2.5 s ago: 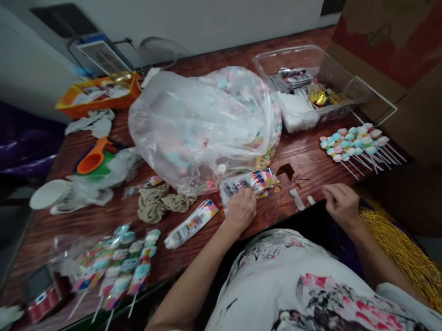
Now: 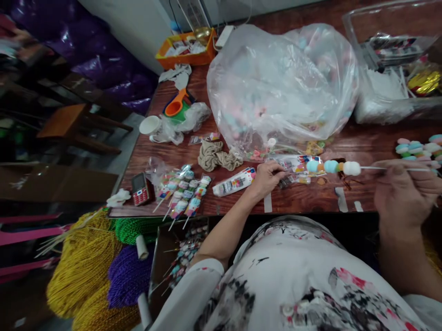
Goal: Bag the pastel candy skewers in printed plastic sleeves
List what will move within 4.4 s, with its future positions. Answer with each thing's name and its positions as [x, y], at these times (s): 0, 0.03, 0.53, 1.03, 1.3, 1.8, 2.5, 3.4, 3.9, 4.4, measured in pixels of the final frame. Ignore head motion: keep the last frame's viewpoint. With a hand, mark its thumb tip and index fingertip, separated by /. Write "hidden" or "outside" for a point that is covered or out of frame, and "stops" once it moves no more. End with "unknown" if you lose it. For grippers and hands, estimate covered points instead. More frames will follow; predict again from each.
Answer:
pastel candy skewer with white end: [334, 167] [331, 167] [339, 173] [337, 182] [330, 183] [321, 185] [308, 186] [310, 187] [307, 192] [299, 196]
printed plastic sleeve: [290, 177] [290, 178] [293, 177] [294, 179] [294, 183] [291, 187] [295, 188] [299, 190] [305, 193] [298, 198]
left hand: [289, 173]/[286, 175] [289, 173]/[286, 175] [293, 176]/[291, 176] [290, 180]/[293, 182] [292, 182]/[295, 185] [312, 195]/[305, 188] [316, 196]/[304, 187] [320, 206]/[314, 188] [323, 211]/[322, 192] [307, 181]/[306, 183]
right hand: [391, 167]/[387, 171] [385, 167]/[383, 169] [388, 167]/[386, 168] [390, 180]/[384, 177] [375, 181]/[370, 179] unknown

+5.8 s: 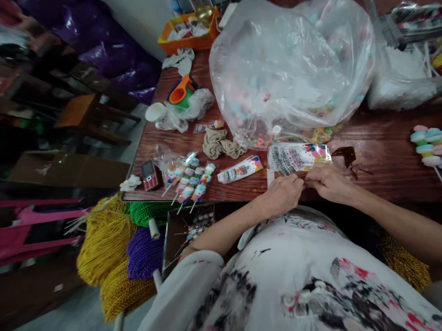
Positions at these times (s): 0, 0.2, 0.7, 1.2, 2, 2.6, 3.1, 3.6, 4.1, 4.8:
pastel candy skewer with white end: hidden [289, 196] [296, 193] [303, 190] [297, 185] [298, 191] [308, 190] [289, 219] [291, 200] [314, 200]
printed plastic sleeve: hidden [289, 196] [295, 194] [302, 191] [297, 185] [298, 191] [308, 190] [289, 219] [291, 200] [314, 198]
gold twist tie: hidden hidden hidden hidden [308, 176] [310, 176] [316, 179] [314, 230] [313, 215] hidden
left hand: [301, 188]/[299, 193] [303, 189]/[298, 197] [307, 201]/[306, 205] [316, 178]/[311, 179] [310, 181]/[311, 178] [311, 179]/[308, 182] [322, 186]/[318, 189] [313, 234]/[310, 225] [298, 207]/[290, 200] [316, 170]/[319, 153]
right hand: [308, 181]/[310, 188] [310, 186]/[301, 182] [313, 196]/[314, 203] [363, 166]/[361, 165] [314, 179]/[304, 179] [314, 183]/[321, 161] [320, 188]/[318, 187] [326, 232]/[317, 239] [317, 211]/[316, 214] [317, 181]/[310, 177]

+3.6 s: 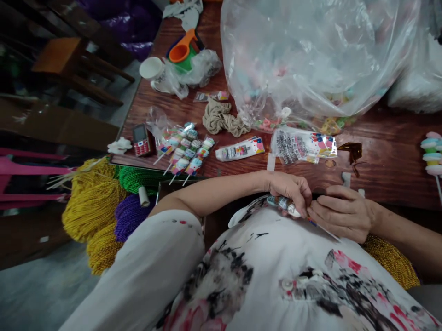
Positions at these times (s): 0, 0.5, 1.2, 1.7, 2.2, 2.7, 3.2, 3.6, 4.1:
pastel candy skewer with white end: [285, 204] [290, 186] [314, 189] [292, 170] hidden hidden hidden hidden hidden
printed plastic sleeve: [285, 204] [290, 186] [315, 187] [294, 170] hidden hidden hidden hidden hidden
gold twist tie: [308, 218] [311, 204] hidden hidden hidden hidden hidden hidden hidden
left hand: [308, 221]/[306, 212] [298, 193]/[290, 186] [325, 158]/[328, 141] [287, 168]/[302, 164] [199, 221]/[195, 217] [310, 150]/[311, 148] [303, 151]/[308, 149] [299, 152]/[310, 140] [302, 149]/[301, 146]
right hand: [320, 222]/[310, 226] [315, 201]/[313, 203] [321, 171]/[314, 166] [300, 178]/[303, 181] [313, 184]/[311, 184] [350, 195]/[349, 194] [391, 177]/[386, 175] [424, 191]/[423, 188] [367, 173]/[363, 170]

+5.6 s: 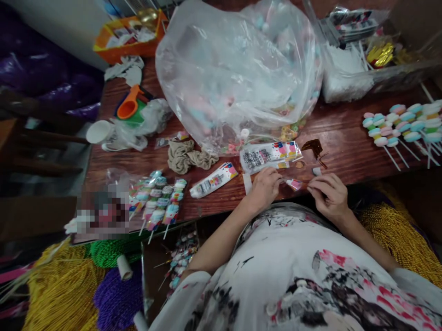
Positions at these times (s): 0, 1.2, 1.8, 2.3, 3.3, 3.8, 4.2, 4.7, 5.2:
pastel candy skewer with pink end: [374, 130] [374, 130] [364, 107] [360, 105] [328, 159] [291, 174] [287, 178] [282, 184] [317, 169]
printed plastic sleeve: [285, 182] [288, 181] [287, 181] [288, 180] [288, 147] [269, 152] [268, 159] [274, 168] [269, 168]
left hand: [281, 179]/[283, 183] [287, 182]/[289, 184] [285, 180]/[288, 184] [285, 180]/[288, 184] [292, 145]/[295, 145] [271, 151]/[274, 155] [271, 159]/[272, 163] [278, 173]/[277, 175] [271, 171]/[270, 173]
right hand: [310, 189]/[308, 187] [387, 153]/[385, 154] [386, 86]/[381, 92] [370, 84]/[370, 90] [384, 140]/[373, 148] [320, 162]/[316, 165] unknown

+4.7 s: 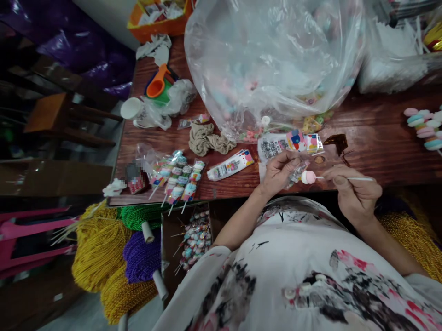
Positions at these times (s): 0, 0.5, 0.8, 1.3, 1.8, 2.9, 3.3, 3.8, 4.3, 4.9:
pastel candy skewer with pink end: [300, 176] [339, 165] [355, 163] [336, 164] [348, 167] [326, 176] [318, 170] [310, 170] [314, 161] [311, 179]
printed plastic sleeve: [296, 158] [289, 158] [292, 167] [295, 170] [297, 171] [303, 179] [306, 172] [306, 172] [310, 164] [311, 182]
left hand: [301, 163]/[297, 165] [292, 160]/[289, 163] [293, 169]/[292, 173] [294, 171]/[295, 173] [296, 172]/[296, 172] [320, 194]/[314, 175] [328, 187]/[321, 165] [332, 179]/[323, 164] [316, 174]/[310, 158] [329, 168]/[329, 170]
right hand: [335, 179]/[325, 178] [390, 165]/[384, 175] [429, 167]/[427, 180] [392, 167]/[382, 171] [413, 176]/[399, 179] [377, 172]/[369, 173] [361, 160]/[354, 158] [342, 150]/[337, 158] [355, 134]/[349, 143] [330, 149]/[327, 150]

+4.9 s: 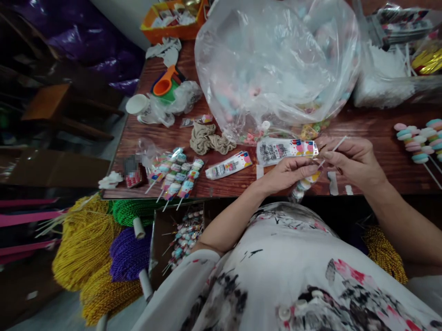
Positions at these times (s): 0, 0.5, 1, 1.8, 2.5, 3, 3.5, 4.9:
pastel candy skewer with pink end: [305, 183] [297, 174] [294, 166] [297, 165] [296, 178] [276, 203] hidden [284, 178]
printed plastic sleeve: [304, 185] [297, 174] [294, 166] [297, 165] [296, 178] [274, 204] hidden [284, 178]
left hand: [321, 172]/[322, 175] [310, 152]/[305, 160] [302, 144]/[299, 154] [299, 146]/[302, 150] [307, 165]/[305, 173] [294, 199]/[291, 198] [283, 178]/[286, 181] [293, 168]/[290, 172]
right hand: [323, 155]/[320, 156] [307, 152]/[314, 150] [300, 159]/[295, 151] [304, 159]/[303, 159] [303, 158]/[302, 156] [299, 194]/[291, 188] [293, 169]/[289, 171] [336, 163]/[338, 165]

